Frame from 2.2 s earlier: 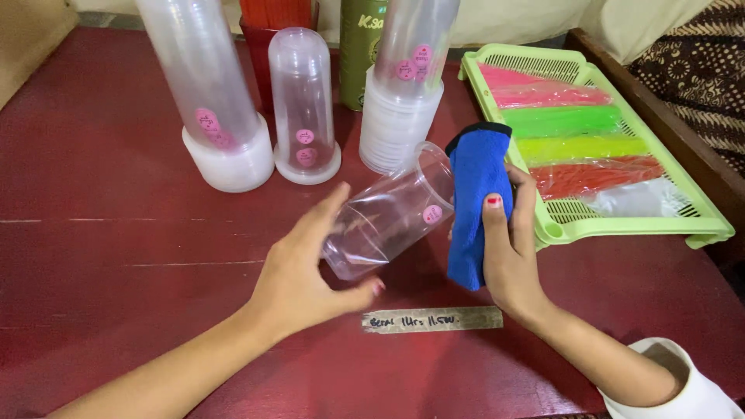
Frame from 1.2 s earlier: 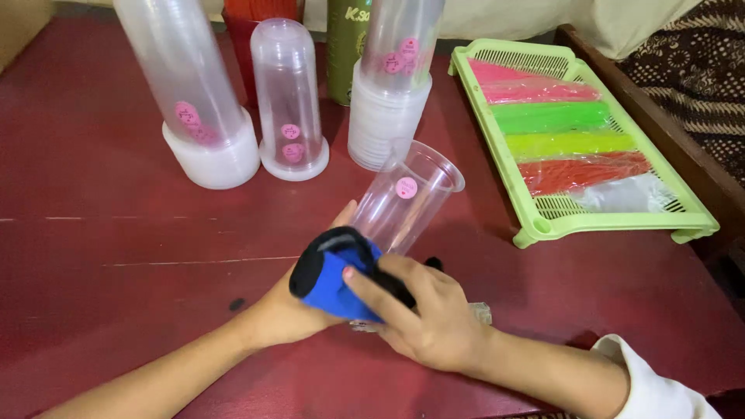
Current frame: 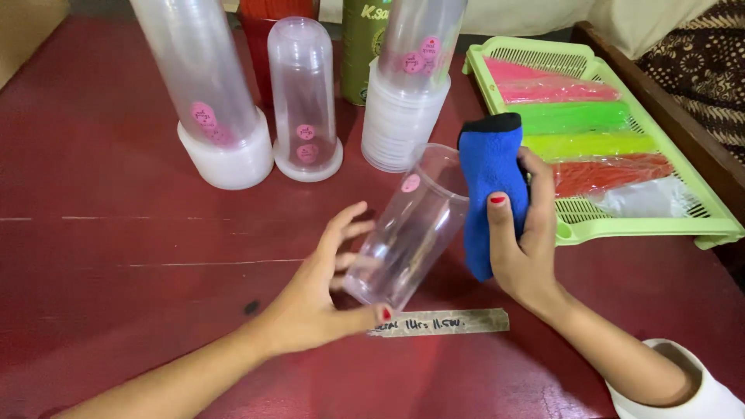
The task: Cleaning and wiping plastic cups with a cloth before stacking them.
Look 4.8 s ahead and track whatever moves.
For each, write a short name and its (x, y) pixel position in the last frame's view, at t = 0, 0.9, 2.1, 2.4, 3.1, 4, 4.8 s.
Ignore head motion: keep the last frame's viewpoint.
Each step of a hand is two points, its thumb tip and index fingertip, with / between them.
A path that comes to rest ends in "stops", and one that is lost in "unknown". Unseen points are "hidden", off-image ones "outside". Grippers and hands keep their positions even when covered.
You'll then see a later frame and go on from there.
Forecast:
clear plastic cup with pink sticker: (407, 230) (396, 219) (382, 210) (388, 221) (382, 204) (370, 216) (365, 214)
blue and black cloth: (491, 186) (471, 194) (408, 205) (449, 195) (478, 179) (437, 238) (399, 223)
left hand: (388, 317)/(364, 206) (352, 259)/(363, 203) (369, 276)/(349, 186) (366, 269)/(361, 194) (326, 232)/(353, 192) (288, 183)/(317, 183) (273, 182)/(324, 199)
right hand: (499, 196)/(516, 154) (474, 209)/(501, 160) (421, 233)/(419, 200) (451, 214)/(468, 174) (483, 192)/(504, 153) (456, 274)/(443, 189) (448, 250)/(453, 179)

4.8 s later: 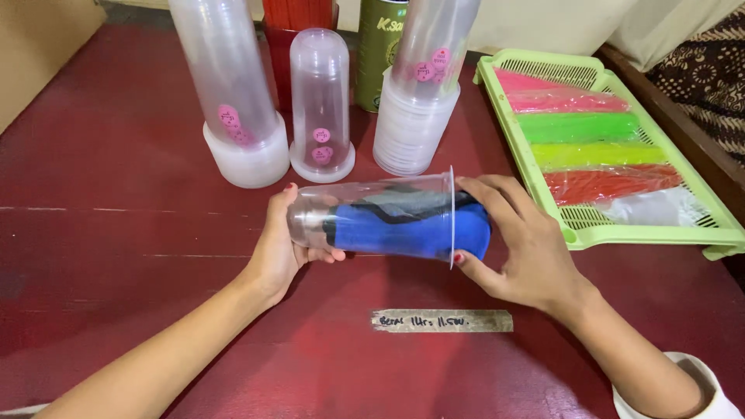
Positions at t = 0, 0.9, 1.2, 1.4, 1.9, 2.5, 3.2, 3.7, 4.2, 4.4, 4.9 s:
clear plastic cup with pink sticker: (375, 218) (416, 277) (422, 302) (422, 265) (420, 270) (426, 298) (419, 286) (436, 266) (417, 283) (415, 280) (365, 242)
blue and black cloth: (407, 226) (384, 274) (387, 301) (396, 259) (381, 255) (393, 291) (381, 270) (388, 246) (383, 271) (386, 268) (441, 246)
left hand: (289, 185)/(336, 202) (328, 248)/(353, 235) (354, 342)/(377, 266) (341, 288)/(347, 188) (335, 217)/(367, 240) (354, 336)/(375, 238) (336, 258)/(363, 224) (320, 232)/(360, 195) (344, 277)/(362, 223) (347, 280)/(363, 223) (283, 265)/(304, 200)
right hand: (454, 254)/(460, 185) (416, 284)/(402, 251) (455, 328)/(396, 275) (440, 275)/(414, 240) (415, 298)/(410, 261) (472, 279)/(419, 286) (413, 292)/(394, 246) (435, 273)/(407, 246) (417, 295)/(398, 250) (431, 289)/(425, 302) (504, 222)/(470, 220)

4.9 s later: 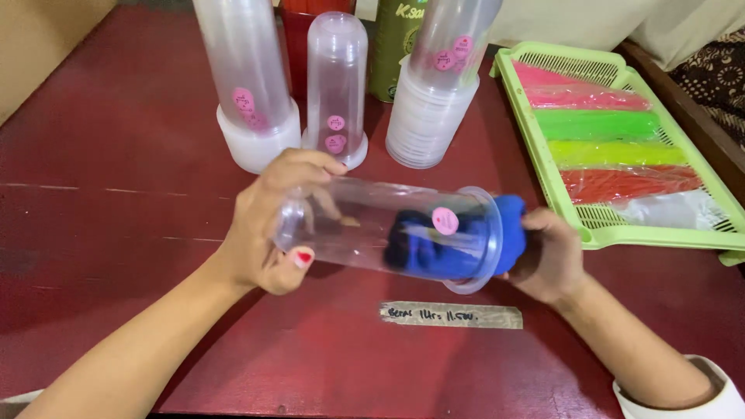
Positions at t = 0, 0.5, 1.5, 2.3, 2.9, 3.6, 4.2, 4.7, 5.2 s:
clear plastic cup with pink sticker: (390, 229) (371, 207) (380, 198) (432, 238) (434, 226) (437, 227) (420, 210) (437, 213) (433, 237)
blue and black cloth: (456, 239) (492, 242) (494, 234) (511, 220) (524, 210) (522, 211) (507, 209) (533, 226) (524, 215)
left hand: (309, 248)/(330, 185) (293, 196)/(300, 153) (322, 203)/(307, 173) (413, 313)/(395, 203) (403, 286)/(395, 205) (421, 323)/(415, 238) (387, 231)/(360, 201) (358, 212)/(382, 238) (416, 308)/(395, 212)
right hand: (523, 217)/(487, 213) (551, 205)/(496, 207) (550, 199)/(469, 170) (515, 178)/(509, 188) (516, 185)/(523, 159) (533, 164)/(511, 188) (507, 171)/(529, 152) (517, 206)/(577, 167) (526, 174)/(547, 157)

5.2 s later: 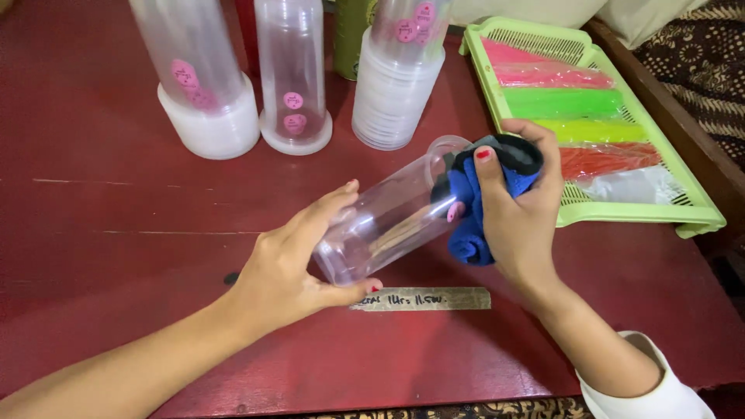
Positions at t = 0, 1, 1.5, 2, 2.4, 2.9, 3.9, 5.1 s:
clear plastic cup with pink sticker: (392, 218) (387, 214) (399, 202) (350, 262) (351, 164) (398, 200) (501, 179) (336, 105)
blue and black cloth: (483, 192) (473, 197) (517, 223) (560, 278) (431, 201) (441, 197) stops
short stack of clear plastic cups: (293, 72) (293, 72) (293, 72) (293, 72) (293, 72) (293, 72) (318, 94) (335, 125)
left hand: (377, 292)/(350, 192) (365, 269)/(344, 183) (310, 194)/(368, 237) (276, 174)/(323, 243) (248, 165)/(297, 159) (308, 201)/(332, 216) (342, 223)/(325, 161) (314, 202)/(268, 106)
right hand: (486, 149)/(506, 131) (472, 159)/(484, 138) (595, 224)/(588, 218) (586, 237)/(582, 262) (417, 216)/(417, 179) (406, 227)/(391, 244) (457, 218)/(478, 189) (344, 119)/(368, 49)

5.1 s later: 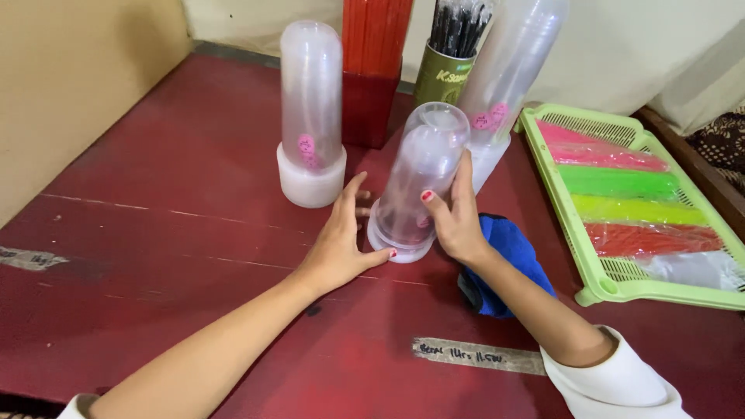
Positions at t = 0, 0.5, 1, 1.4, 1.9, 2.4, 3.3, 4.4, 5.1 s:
clear plastic cup with pink sticker: (419, 177) (419, 186) (419, 191) (420, 193) (411, 188) (391, 158) (440, 252) (439, 208) (419, 198)
short stack of clear plastic cups: (414, 192) (415, 198) (416, 201) (418, 203) (409, 197) (390, 170) (435, 249) (432, 214) (415, 208)
left hand: (390, 256)/(363, 173) (396, 272)/(380, 182) (399, 261)/(383, 206) (396, 261)/(383, 206) (393, 268)/(377, 202) (345, 209)/(368, 193) (377, 203)/(380, 239) (362, 208)/(382, 235) (362, 212)/(374, 246)
right hand: (425, 189)/(450, 135) (425, 201)/(443, 152) (424, 212)/(450, 162) (427, 214)/(450, 166) (404, 253)/(410, 212) (414, 240)/(413, 205) (454, 209)/(426, 211) (454, 267)/(431, 273) (431, 211)/(408, 233)

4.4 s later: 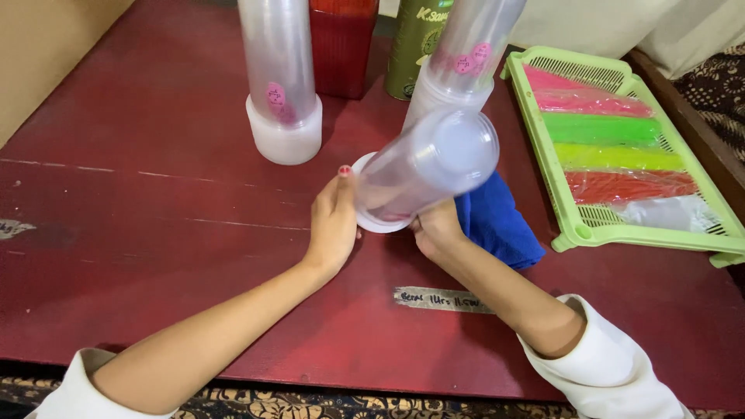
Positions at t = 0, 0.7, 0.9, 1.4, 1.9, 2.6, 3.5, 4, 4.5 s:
clear plastic cup with pink sticker: (425, 166) (405, 156) (404, 143) (415, 141) (366, 94) stops
short stack of clear plastic cups: (418, 172) (401, 167) (401, 154) (409, 147) (364, 102) stops
left hand: (345, 169)/(367, 196) (346, 173)/(359, 207) (342, 170)/(358, 199) (333, 151)/(350, 172) (256, 109)/(230, 95) (300, 133)/(259, 81) (300, 132)/(243, 76) (619, 393)/outside outside
right hand: (441, 224)/(418, 231) (417, 169)/(395, 192) (415, 165)/(394, 190) (376, 202)/(395, 165) (350, 154)/(379, 115) (349, 175)/(319, 130) (349, 174)/(316, 126) (392, 98)/(383, 96) (386, 137)/(391, 128)

